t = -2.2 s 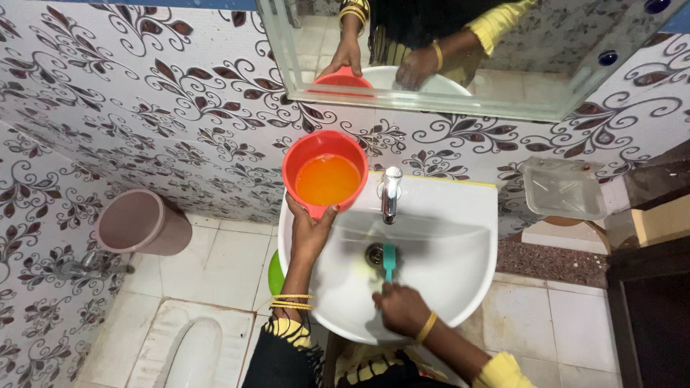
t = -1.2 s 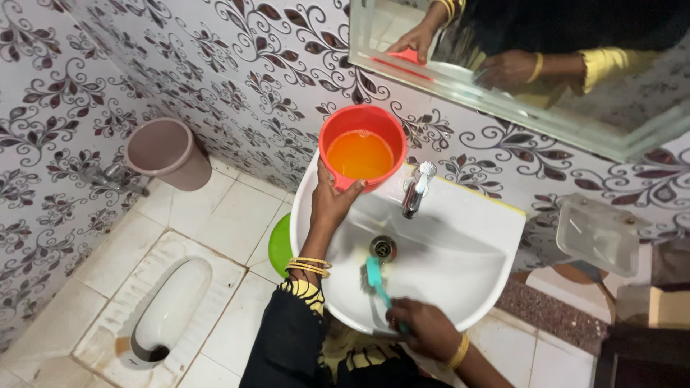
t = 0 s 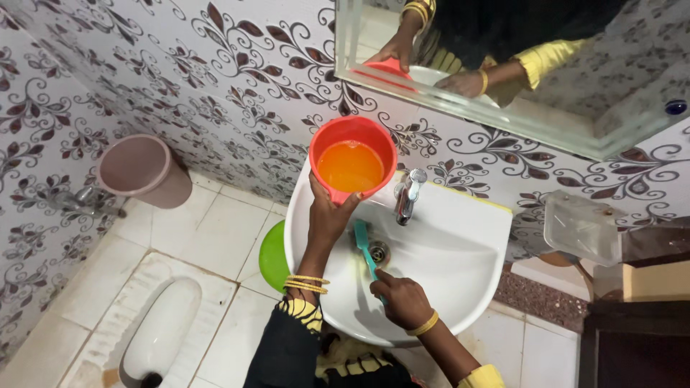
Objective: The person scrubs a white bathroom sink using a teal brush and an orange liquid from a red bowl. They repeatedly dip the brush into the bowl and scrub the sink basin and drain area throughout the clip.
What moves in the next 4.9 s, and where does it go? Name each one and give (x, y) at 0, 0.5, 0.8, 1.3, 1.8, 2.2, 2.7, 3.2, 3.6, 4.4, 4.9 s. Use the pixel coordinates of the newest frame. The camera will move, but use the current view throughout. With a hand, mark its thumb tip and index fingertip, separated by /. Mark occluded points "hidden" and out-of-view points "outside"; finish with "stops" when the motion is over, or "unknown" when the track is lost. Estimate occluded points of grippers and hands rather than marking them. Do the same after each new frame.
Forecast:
teal scrub brush: (369, 259) (375, 266) (384, 269) (387, 276) (374, 291) (372, 291) (392, 274) (399, 280) (380, 291) (374, 289) (382, 270)
right hand: (385, 296)/(379, 292) (382, 305)/(377, 302) (390, 309)/(383, 307) (390, 314)/(381, 310) (376, 329)/(375, 324) (375, 330)/(374, 326) (394, 321)/(391, 315) (408, 326)/(405, 317) (384, 325)/(380, 320) (382, 322)/(379, 319) (382, 298)/(376, 296)

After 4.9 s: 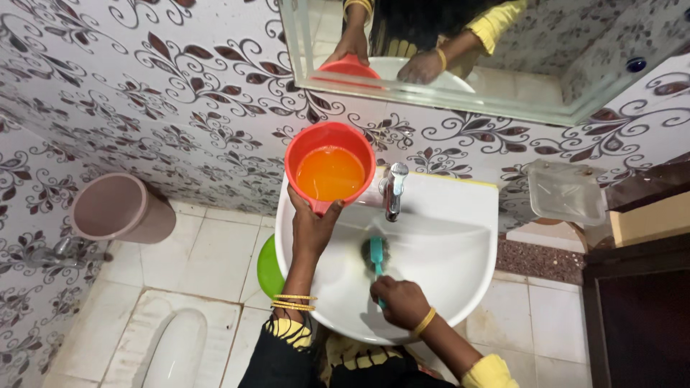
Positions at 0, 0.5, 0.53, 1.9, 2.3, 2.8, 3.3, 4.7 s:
teal scrub brush: (378, 271) (377, 283) (375, 290) (364, 296) (361, 287) (369, 283) (387, 255) (378, 262)
left hand: (341, 200)/(290, 177) (341, 200)/(291, 177) (341, 199)/(292, 176) (329, 196)/(301, 173) (331, 199)/(294, 169) stops
right hand: (383, 299)/(377, 298) (389, 307)/(387, 302) (388, 314)/(386, 308) (392, 313)/(389, 309) (385, 315)/(383, 310) (386, 321)/(381, 313) (409, 285)/(408, 281) (416, 284)/(397, 269)

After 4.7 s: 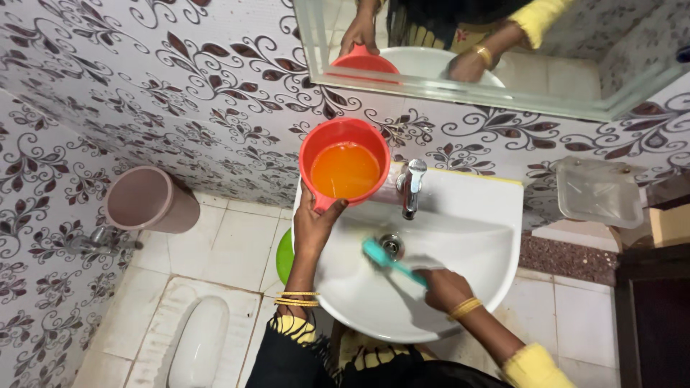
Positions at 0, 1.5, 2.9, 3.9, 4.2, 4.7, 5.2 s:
teal scrub brush: (395, 265) (386, 266) (390, 287) (374, 294) (372, 297) (397, 273) (393, 295)
right hand: (433, 290)/(414, 273) (416, 303)/(403, 278) (374, 315)/(382, 299) (382, 324)/(375, 305) (384, 330)/(372, 313) (402, 312)/(393, 300) (386, 326)/(389, 315)

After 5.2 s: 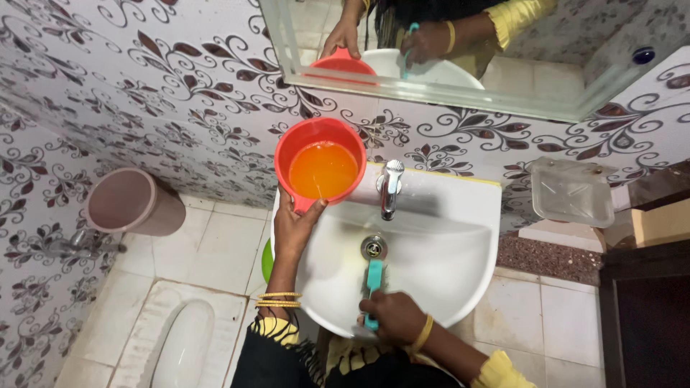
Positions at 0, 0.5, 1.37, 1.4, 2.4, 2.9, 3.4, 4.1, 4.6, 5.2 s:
teal scrub brush: (373, 291) (376, 269) (370, 291) (368, 292) (366, 290) (360, 279) (357, 261) (331, 271) (369, 273) (367, 300)
left hand: (325, 200)/(287, 169) (326, 199)/(294, 172) (325, 199)/(288, 169) (325, 199)/(287, 170) (323, 199)/(283, 168) (321, 199)/(282, 170) (322, 199)/(278, 171) (319, 200)/(278, 172) (324, 203)/(280, 175) (324, 204)/(275, 175)
right hand: (366, 322)/(369, 311) (364, 297)/(368, 289) (366, 314)/(364, 307) (365, 317)/(363, 310) (373, 319)/(366, 313) (373, 306)/(363, 303) (375, 295)/(362, 290) (338, 291)/(338, 284) (376, 306)/(364, 296) (342, 330)/(355, 316)

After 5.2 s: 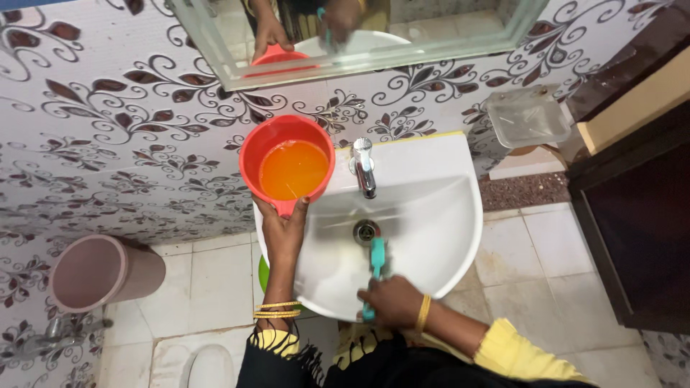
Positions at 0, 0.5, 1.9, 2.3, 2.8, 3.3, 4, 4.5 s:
teal scrub brush: (375, 275) (372, 246) (375, 247) (378, 237) (381, 247) (382, 260) (384, 251) (380, 264)
left hand: (307, 196)/(249, 184) (304, 197)/(244, 191) (320, 189)/(260, 180) (316, 188)/(264, 181) (319, 184)/(260, 179) (317, 185)/(261, 177) (316, 189)/(261, 188) (313, 192)/(253, 183)
right hand: (361, 310)/(369, 294) (375, 280)/(375, 269) (383, 267)/(380, 267) (377, 267)/(377, 262) (386, 271)/(390, 265) (378, 279)/(380, 273) (388, 280)/(390, 270) (399, 299)/(395, 287)

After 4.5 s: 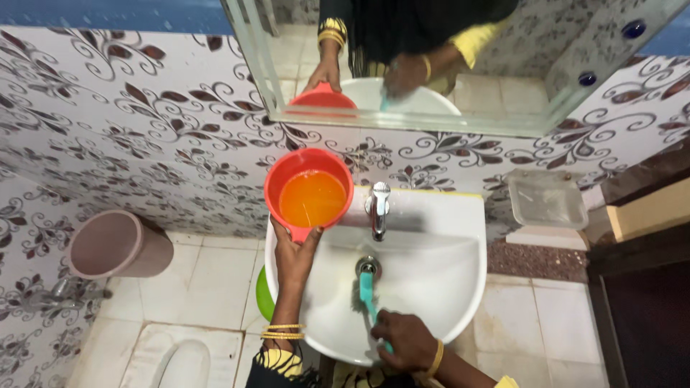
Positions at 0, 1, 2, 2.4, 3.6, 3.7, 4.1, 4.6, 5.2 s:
teal scrub brush: (371, 308) (356, 303) (349, 287) (353, 303) (372, 292) (376, 279) (377, 282) (376, 296) (376, 294)
left hand: (321, 225)/(268, 204) (317, 227)/(263, 206) (317, 231)/(271, 207) (315, 229)/(267, 203) (319, 223)/(276, 201) (320, 222)/(276, 199) (322, 222)/(281, 198) (325, 221)/(278, 196) (321, 224)/(275, 198)
right hand: (382, 349)/(380, 335) (347, 335)/(355, 328) (348, 326)/(348, 317) (353, 341)/(356, 329) (378, 328)/(377, 320) (381, 312)/(380, 308) (382, 313)/(381, 310) (379, 314)/(380, 312) (382, 327)/(379, 321)

